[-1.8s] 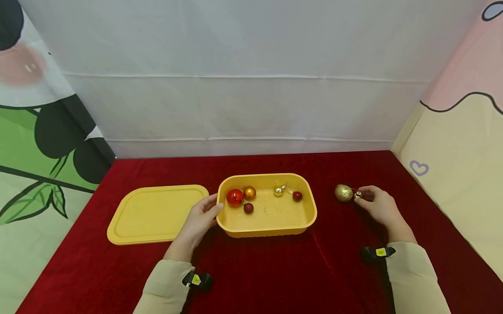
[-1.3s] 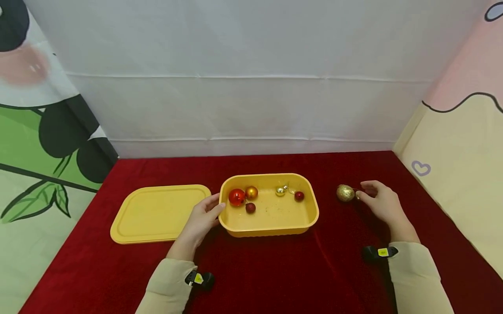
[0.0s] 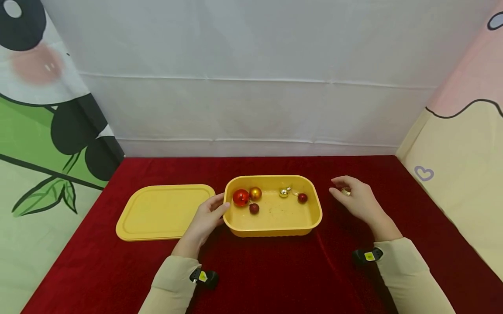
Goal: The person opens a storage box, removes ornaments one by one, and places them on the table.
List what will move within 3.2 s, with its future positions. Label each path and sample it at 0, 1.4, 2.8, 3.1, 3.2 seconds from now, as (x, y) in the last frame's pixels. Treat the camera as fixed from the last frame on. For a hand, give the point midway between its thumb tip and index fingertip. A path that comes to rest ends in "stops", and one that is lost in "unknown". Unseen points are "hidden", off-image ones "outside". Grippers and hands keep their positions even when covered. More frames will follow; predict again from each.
right hand: (324, 185) (286, 191) (271, 194) stops

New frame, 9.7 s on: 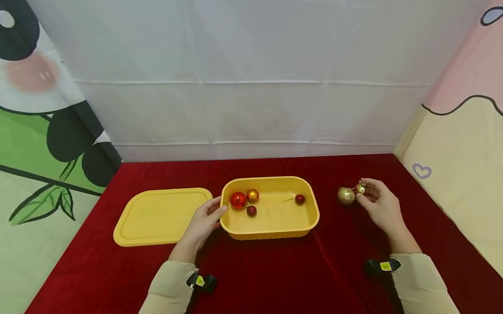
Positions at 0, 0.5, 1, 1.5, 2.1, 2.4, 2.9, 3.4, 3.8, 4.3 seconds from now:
small shiny gold ball ornament: (361, 199) (361, 199) (361, 199) (361, 199) (357, 194) (351, 185) stops
small shiny gold ball ornament: (361, 188) (368, 191) (372, 195) (372, 199) (368, 201) (365, 201) (359, 199) stops
right hand: (351, 187) (358, 189) (363, 191) (362, 196) (360, 196) (361, 193) (359, 191) (352, 187) (341, 186) (325, 187)

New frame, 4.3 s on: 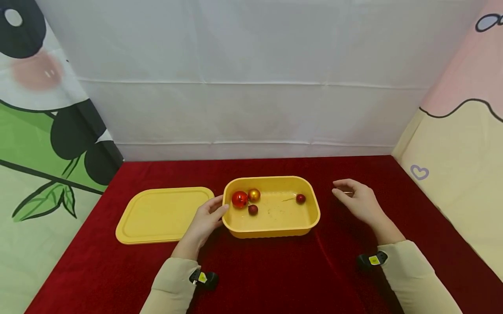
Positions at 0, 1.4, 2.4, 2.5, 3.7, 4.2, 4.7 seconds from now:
small dark red ball ornament: (300, 199) (300, 199) hidden hidden hidden hidden (290, 193)
right hand: (325, 187) (296, 194) (286, 200) (286, 199) (289, 199) (283, 196) (280, 193)

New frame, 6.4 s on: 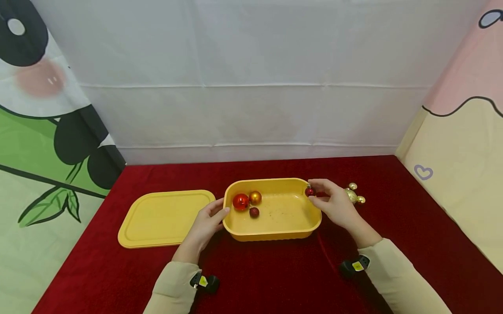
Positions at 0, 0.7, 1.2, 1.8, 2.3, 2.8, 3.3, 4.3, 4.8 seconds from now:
small dark red ball ornament: (310, 192) (321, 192) (331, 193) (348, 194) (361, 195) (369, 195) (370, 191) (365, 190) (361, 191)
right hand: (301, 189) (314, 191) (324, 192) (339, 192) (351, 193) (359, 192) (360, 191) (354, 188) (352, 190)

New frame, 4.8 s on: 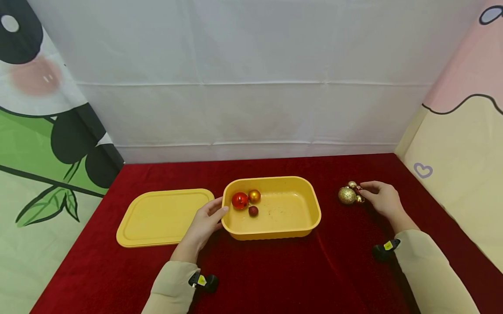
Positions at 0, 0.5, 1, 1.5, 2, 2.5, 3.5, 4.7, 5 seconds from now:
right hand: (352, 188) (353, 188) (352, 184) (343, 182) (330, 182) (318, 184) (291, 190) (262, 200) (255, 203)

